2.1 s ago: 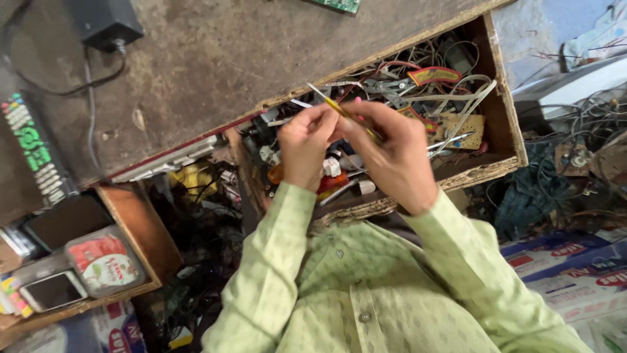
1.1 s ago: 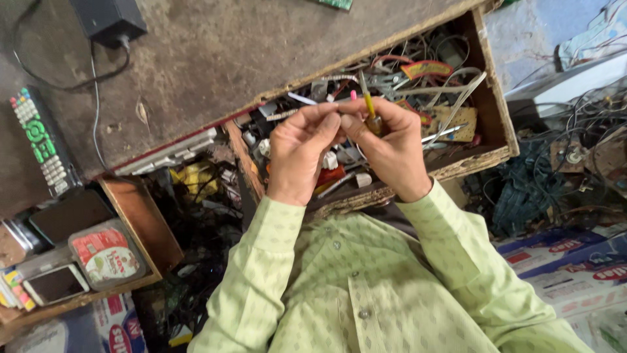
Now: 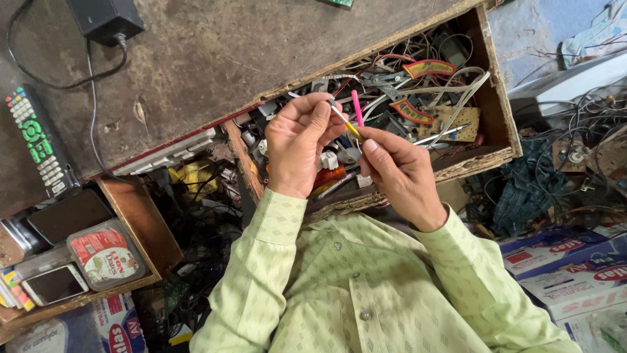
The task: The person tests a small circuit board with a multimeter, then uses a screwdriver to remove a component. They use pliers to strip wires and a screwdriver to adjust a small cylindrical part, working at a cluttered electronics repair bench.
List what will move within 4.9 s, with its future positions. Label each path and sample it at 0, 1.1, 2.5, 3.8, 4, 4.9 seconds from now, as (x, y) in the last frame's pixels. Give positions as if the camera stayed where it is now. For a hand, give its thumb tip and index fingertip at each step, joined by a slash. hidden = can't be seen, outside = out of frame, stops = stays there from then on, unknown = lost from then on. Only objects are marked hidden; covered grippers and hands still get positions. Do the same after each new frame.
yellow-handled screwdriver: (355, 132) (368, 116) (399, 99) (359, 108) (356, 112) hidden
small cylindrical copper-wire coil: (331, 102) (330, 107) (322, 112) (342, 116) (338, 114) (345, 119)
left hand: (323, 106)/(328, 99) (325, 113)/(329, 99) (316, 118)/(315, 106) (337, 121)/(334, 113) (334, 121)/(332, 109) (340, 123)/(341, 111)
right hand: (370, 146)/(355, 131) (365, 133)/(355, 122) (397, 110)/(388, 114) (349, 124)/(345, 120) (347, 129)/(343, 121) (351, 129)/(350, 116)

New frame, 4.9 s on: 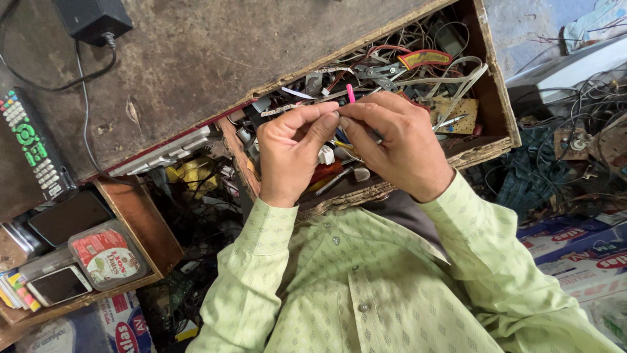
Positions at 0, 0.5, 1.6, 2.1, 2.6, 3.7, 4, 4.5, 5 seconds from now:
left hand: (334, 117)/(335, 106) (345, 121)/(347, 112) (299, 133)/(309, 124) (325, 125)/(330, 107) (282, 120)/(285, 104) (314, 169)/(314, 158) (319, 162)/(311, 149) (317, 175)/(305, 161) (293, 140)/(295, 123)
right hand: (345, 124)/(343, 110) (353, 131)/(354, 115) (406, 81)/(403, 84) (383, 67)/(382, 74) (376, 121)/(367, 127) (353, 154)/(351, 154) (354, 152)/(351, 151) (380, 142)/(376, 138) (377, 148)/(376, 145)

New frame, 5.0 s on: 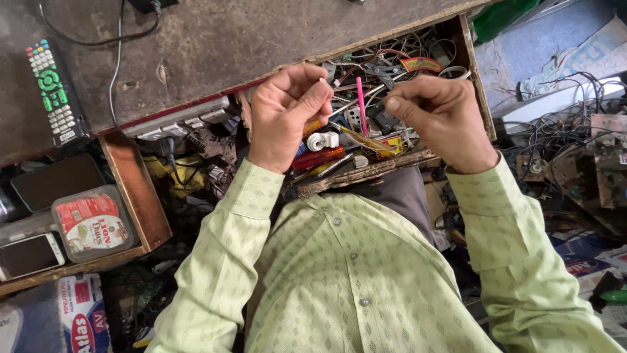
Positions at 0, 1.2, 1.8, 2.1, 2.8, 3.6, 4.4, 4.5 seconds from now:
small cylindrical copper-wire coil: hidden (338, 100) (337, 93) (336, 101) (337, 86) (330, 86) (339, 93) (344, 96)
left hand: (322, 87)/(324, 74) (330, 100)/(335, 93) (329, 92)/(340, 85) (350, 106)/(342, 82) (334, 91)/(338, 87) (328, 91)/(331, 81) (339, 97)/(338, 83) (343, 99)/(344, 87)
right hand: (389, 103)/(388, 103) (342, 111)/(351, 73) (348, 97)/(352, 94) (348, 102)/(349, 97) (366, 91)/(371, 89) (371, 97)/(373, 95) (376, 111)/(393, 64) (360, 115)/(367, 68)

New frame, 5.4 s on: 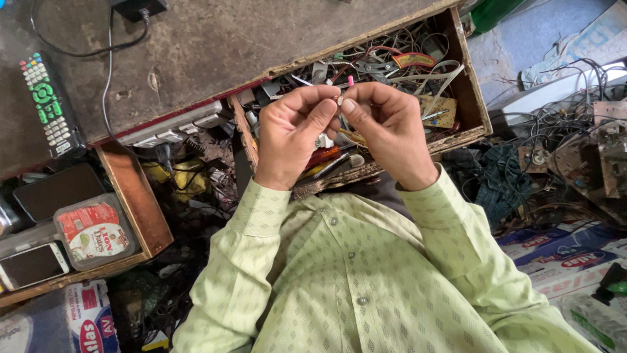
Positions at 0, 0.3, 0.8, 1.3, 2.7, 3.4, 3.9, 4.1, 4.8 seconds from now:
small cylindrical copper-wire coil: (339, 100) (342, 107) hidden hidden hidden (330, 73) (312, 82) (312, 85) (338, 114)
left hand: (332, 103)/(337, 94) (336, 109)/(335, 101) (333, 115)/(332, 106) (342, 80)/(345, 74) (329, 100)/(338, 76) (326, 76)/(328, 71) (309, 85)/(312, 81) (308, 87)/(312, 82) (331, 112)/(334, 103)
right hand: (346, 106)/(343, 103) (351, 102)/(353, 102) (369, 94)/(367, 85) (392, 96)/(393, 85) (354, 91)/(356, 88) (356, 110)/(356, 105) (355, 119)/(354, 115) (363, 125)/(365, 120) (352, 108)/(352, 105)

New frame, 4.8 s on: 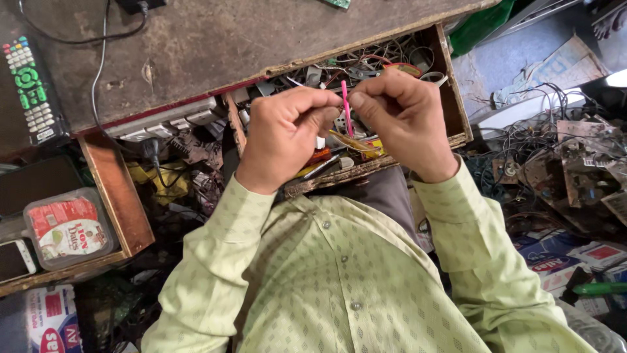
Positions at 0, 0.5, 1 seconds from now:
right hand: (352, 102)/(352, 99) (363, 80)/(365, 75) (361, 78)/(362, 76)

